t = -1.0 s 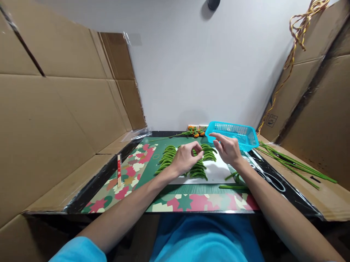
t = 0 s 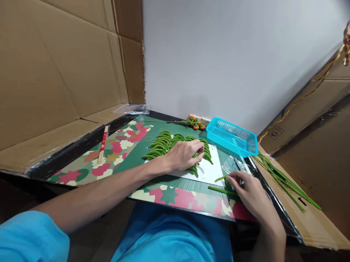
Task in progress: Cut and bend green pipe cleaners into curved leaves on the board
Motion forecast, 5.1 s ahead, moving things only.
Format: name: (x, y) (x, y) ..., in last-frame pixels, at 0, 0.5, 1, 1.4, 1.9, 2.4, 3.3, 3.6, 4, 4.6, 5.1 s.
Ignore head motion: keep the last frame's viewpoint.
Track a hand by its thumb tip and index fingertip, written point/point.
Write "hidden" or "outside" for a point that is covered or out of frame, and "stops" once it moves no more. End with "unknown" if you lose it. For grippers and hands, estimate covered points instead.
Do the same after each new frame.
short green pipe cleaner piece: (207, 158) (209, 165) (209, 165) hidden hidden hidden hidden hidden hidden hidden hidden
short green pipe cleaner piece: (227, 183) (223, 178) (217, 172) (218, 170) (217, 169) (215, 170) (211, 175) (212, 172) (206, 155) (207, 157) (208, 158)
left hand: (203, 154)/(201, 155) (205, 160)/(209, 158) (211, 162)/(211, 163) (215, 168)/(214, 169) (215, 168)/(214, 167) (215, 169)/(218, 169) (210, 180)/(213, 177) (204, 173)/(208, 170) (203, 158)/(205, 156) (203, 156)/(205, 153) (202, 154)/(204, 153)
right hand: (227, 175)/(228, 180) (230, 175)/(231, 177) (222, 177)/(223, 173) (223, 174)/(224, 174) (221, 174)/(223, 174) (217, 175)/(218, 174) (215, 177)/(214, 178) (216, 180)/(215, 178) (246, 185)/(242, 180) (242, 180)/(236, 179) (246, 177)/(239, 176)

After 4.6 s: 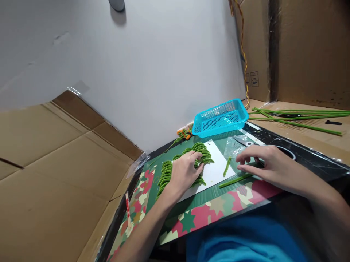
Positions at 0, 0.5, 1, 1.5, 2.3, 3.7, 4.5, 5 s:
short green pipe cleaner piece: (227, 167) (227, 167) (227, 167) (227, 167) (233, 172) hidden (216, 144) (220, 156)
left hand: (201, 163)/(202, 159) (197, 163)/(200, 160) (224, 191)/(231, 180) (219, 181)/(225, 182) (221, 182)/(221, 186) (226, 196)/(226, 200) (220, 182)/(220, 177) (213, 182)/(220, 172)
right hand: (238, 166)/(237, 165) (241, 158)/(241, 158) (237, 159)/(235, 158) (241, 151)/(241, 150) (239, 158)/(239, 157) (226, 169)/(214, 161) (221, 169)/(213, 155) (221, 179)/(218, 177)

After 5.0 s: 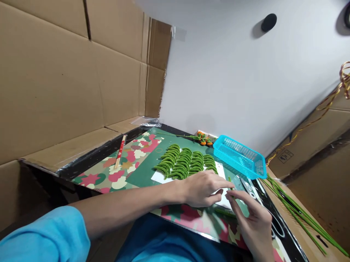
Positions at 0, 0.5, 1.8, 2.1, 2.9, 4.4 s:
short green pipe cleaner piece: (230, 180) (243, 177) (226, 188) (219, 187) hidden (218, 185)
left hand: (220, 195)/(233, 193) (223, 191)/(241, 177) (226, 192)/(222, 194) (225, 182)/(219, 189) (229, 190)/(210, 193) (224, 189)/(224, 188)
right hand: (230, 199)/(227, 195) (275, 206)/(254, 187) (232, 193)/(231, 185) (221, 200)/(216, 201) (232, 194)/(227, 189) (229, 192)/(226, 188)

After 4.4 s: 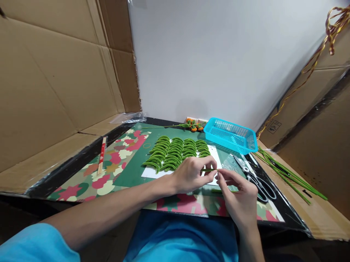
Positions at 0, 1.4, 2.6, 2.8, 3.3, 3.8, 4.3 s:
short green pipe cleaner piece: (209, 170) (215, 169) (215, 163) (214, 163) stops
left hand: (215, 174)/(215, 172) (221, 174)/(221, 170) (223, 166)/(220, 172) (223, 166)/(217, 173) (220, 164)/(214, 171) stops

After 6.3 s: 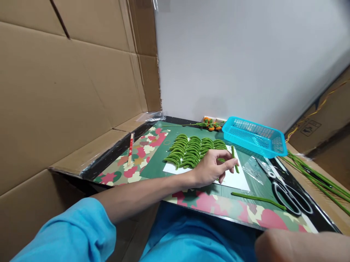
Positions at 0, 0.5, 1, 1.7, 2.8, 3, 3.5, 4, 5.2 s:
short green pipe cleaner piece: (235, 159) (234, 156) (233, 147) (231, 137) (236, 127) (234, 132) (234, 133) (234, 134) (238, 134)
left hand: (243, 162)/(235, 168) (240, 155)/(232, 163) (232, 145)/(224, 158) (229, 141)/(225, 143) (239, 214)/(248, 221) (243, 214)/(251, 222) (241, 217)/(249, 222) stops

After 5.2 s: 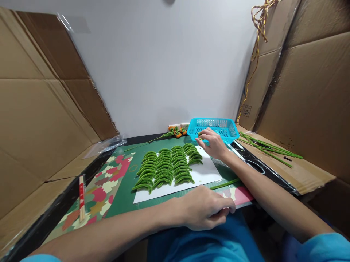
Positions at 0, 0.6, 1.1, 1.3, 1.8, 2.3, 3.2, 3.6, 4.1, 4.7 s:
short green pipe cleaner piece: (200, 138) (195, 143) hidden hidden hidden hidden (214, 168) (214, 168) (215, 164) (220, 177)
left hand: (224, 215)/(233, 215) (225, 216)/(232, 216) (224, 216)/(232, 216) (224, 216)/(232, 216) (224, 217)/(231, 216) (224, 218)/(230, 217) (225, 220)/(230, 218) (225, 219)/(231, 217) (231, 203)/(236, 208) (218, 169)/(219, 184)
right hand: (196, 139)/(197, 144) (194, 143)/(193, 144) (197, 138)/(194, 142) (196, 141)/(193, 143) (195, 143)/(190, 138) (196, 143)/(191, 139) (204, 156)/(214, 156) (215, 166)/(213, 165) (219, 166)/(220, 165) (227, 177)/(223, 173)

